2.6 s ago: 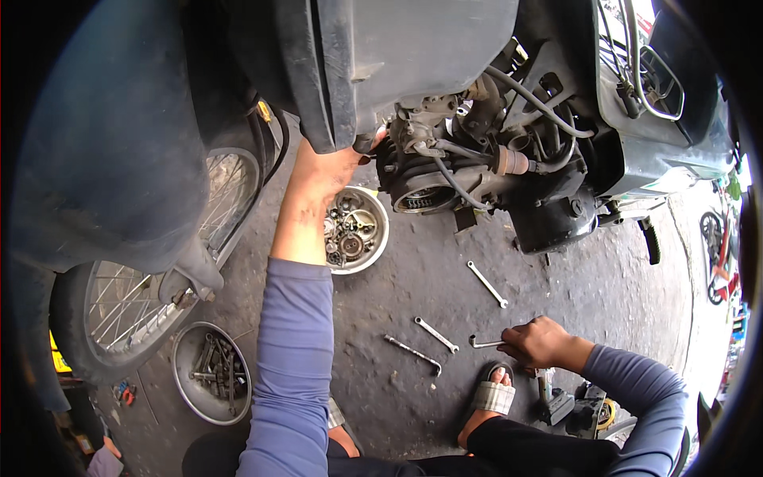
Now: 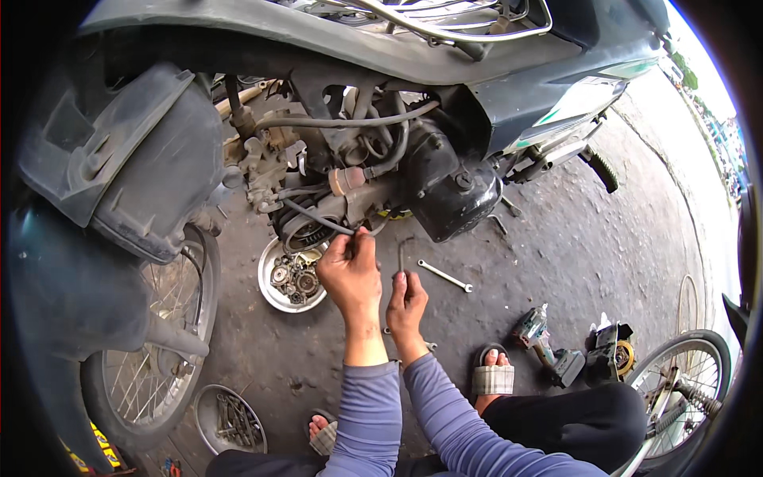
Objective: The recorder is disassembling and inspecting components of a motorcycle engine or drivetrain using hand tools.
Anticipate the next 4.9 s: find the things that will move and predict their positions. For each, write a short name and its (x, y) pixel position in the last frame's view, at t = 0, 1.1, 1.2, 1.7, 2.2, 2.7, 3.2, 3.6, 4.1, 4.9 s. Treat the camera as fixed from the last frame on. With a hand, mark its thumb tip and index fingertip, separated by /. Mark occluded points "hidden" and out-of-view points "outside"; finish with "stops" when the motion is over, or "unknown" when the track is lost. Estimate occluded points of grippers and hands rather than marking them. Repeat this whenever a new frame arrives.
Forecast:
thin L-shaped socket wrench: (402, 259) (393, 241) (393, 241) (333, 254) (324, 258) (339, 246) (342, 235) stops
left hand: (360, 224)/(368, 245) (366, 233)/(363, 222) (363, 232)/(361, 222) (286, 265)/(281, 249) (284, 293)/(281, 280) (314, 286)/(306, 268) (303, 268)/(296, 256) (291, 250)/(289, 252) (294, 259)/(290, 259) (306, 257)/(301, 260)
right hand: (400, 273)/(397, 280) (400, 256)/(391, 266) (402, 258)/(394, 263) (366, 253)/(359, 249) (319, 258)/(306, 261) (351, 238)/(332, 242) (341, 247)/(329, 244) (326, 249)/(317, 247) (322, 245)/(314, 249) (315, 251)/(311, 250)

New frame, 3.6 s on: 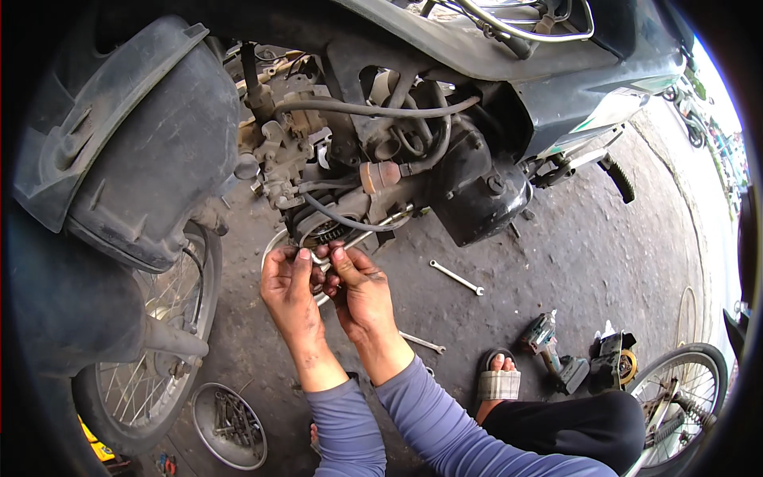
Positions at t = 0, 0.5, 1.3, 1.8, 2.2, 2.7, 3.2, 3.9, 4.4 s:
left hand: (303, 249)/(300, 250) (306, 259)/(302, 258) (319, 257)/(312, 259) (317, 259)/(317, 264) (329, 269)/(317, 265) (314, 261)/(314, 264) (310, 264)/(311, 261) (298, 271)/(297, 265) (284, 271)/(286, 265)

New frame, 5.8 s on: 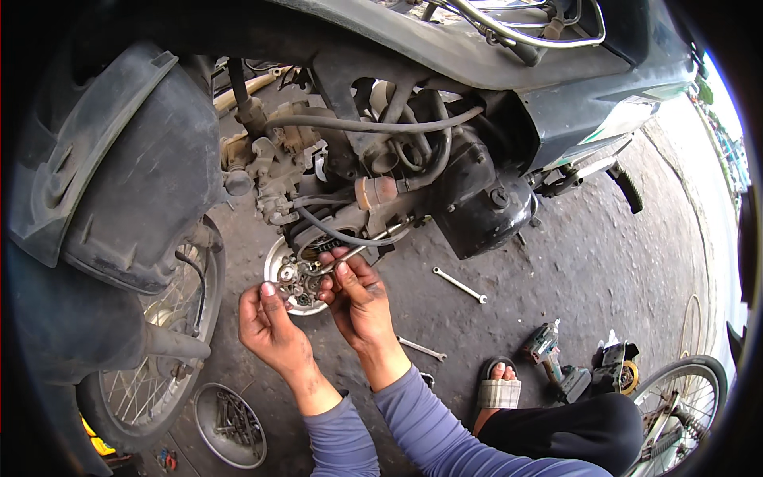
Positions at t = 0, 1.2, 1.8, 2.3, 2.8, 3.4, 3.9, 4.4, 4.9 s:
thin L-shaped socket wrench: (352, 253) hidden (420, 419) stops
thick L-shaped socket wrench: hidden hidden (402, 372) (402, 372) (408, 387) (392, 316) (373, 354) stops
long combination wrench: (459, 285) (459, 285) (459, 285) (454, 302) (466, 301) (460, 304) (475, 296) stops
cordless impact driver: (556, 361) (556, 361) (556, 361) (556, 361) (556, 361) (556, 361) (551, 347) (514, 358) (466, 376)
left hand: (267, 283)/(280, 289) (387, 294)/(380, 283) (313, 364)/(311, 353) (385, 358)/(386, 351) (407, 386)/(406, 383) (396, 323)/(397, 333) (254, 412)/(252, 410) (255, 415)/(243, 413) (223, 410)/(218, 405)
right hand: (343, 262)/(340, 259) (341, 329)/(336, 315) (434, 277)/(431, 273) (442, 288)/(446, 279) (355, 294)/(362, 294) (453, 322)/(463, 318) (544, 357)/(548, 344) (520, 367)/(505, 354) (482, 382)/(465, 368)

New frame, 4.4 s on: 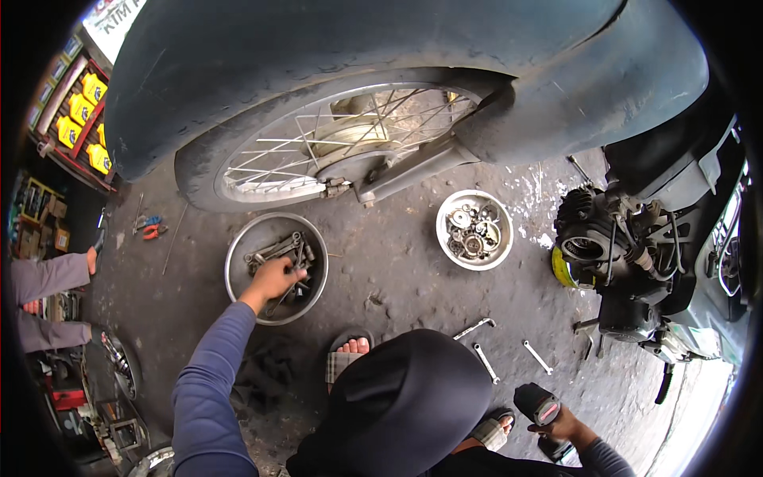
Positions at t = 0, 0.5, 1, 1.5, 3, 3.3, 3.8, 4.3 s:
cordless impact driver: (544, 417) (530, 400) (491, 361) (479, 360) (554, 422) (563, 408) (564, 377) (538, 379)
long metal socket bit: hidden hidden hidden hidden (564, 315) (589, 296) (589, 283) (579, 286)
left hand: (302, 281)/(289, 267) (286, 249)/(286, 242) (439, 338)/(439, 326) (397, 318)/(418, 298) (575, 331)/(573, 332) (604, 309)/(604, 323) (600, 289)/(599, 300) (598, 298)/(599, 305)
right hand: (530, 429)/(529, 413) (519, 416)/(516, 397) (487, 392)/(486, 364) (479, 388)/(475, 354) (543, 422)/(558, 399) (551, 409)/(570, 386) (549, 382)/(566, 360) (526, 370)/(534, 361)

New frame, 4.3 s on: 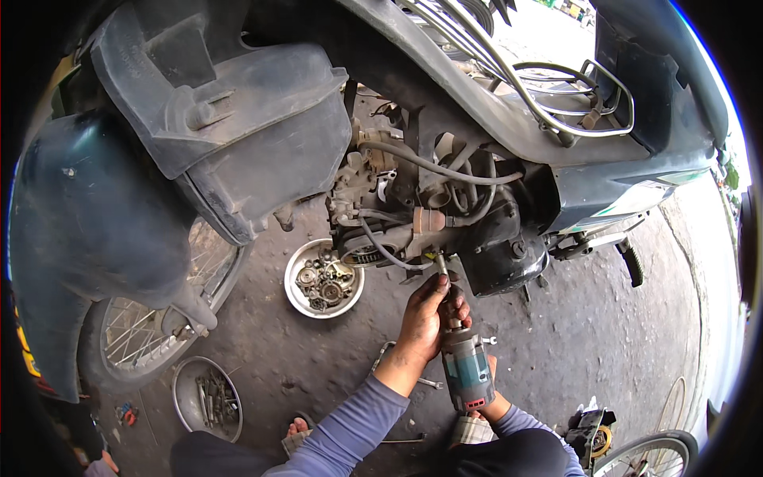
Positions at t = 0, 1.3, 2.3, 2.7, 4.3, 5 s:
cordless impact driver: (467, 367) (521, 384) stops
long metal socket bit: (440, 264) (474, 335) (511, 333) stops
left hand: (443, 276)/(456, 277) (401, 299)/(400, 301) (282, 225)/(278, 219) (295, 218)/(290, 215) (292, 220)/(291, 220) (313, 304)/(312, 302)
right hand: (449, 367)/(453, 354) (518, 385)/(515, 373) (536, 399)/(544, 391) (537, 451)/(547, 447) (538, 454)/(547, 451) (398, 355)/(408, 330)

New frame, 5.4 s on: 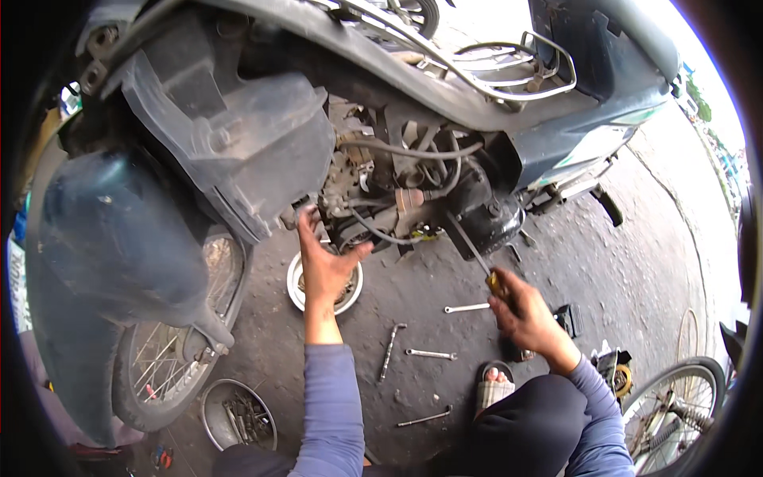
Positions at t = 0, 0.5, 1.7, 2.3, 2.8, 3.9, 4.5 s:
yellow-handled screwdriver: (483, 265) (477, 236) (467, 237) (468, 235) (501, 252) (448, 356) (486, 421)
left hand: (371, 244)/(313, 204) (360, 235)/(319, 186) (349, 237)/(319, 184) (348, 236)/(333, 184) (350, 235)/(330, 189) (415, 332)/(439, 326) (286, 246)/(282, 241)
right hand: (495, 298)/(497, 266) (483, 258)/(487, 237) (474, 274)/(483, 243) (481, 274)/(485, 235) (531, 293)/(529, 255) (461, 373)/(463, 361) (480, 442)/(489, 440)

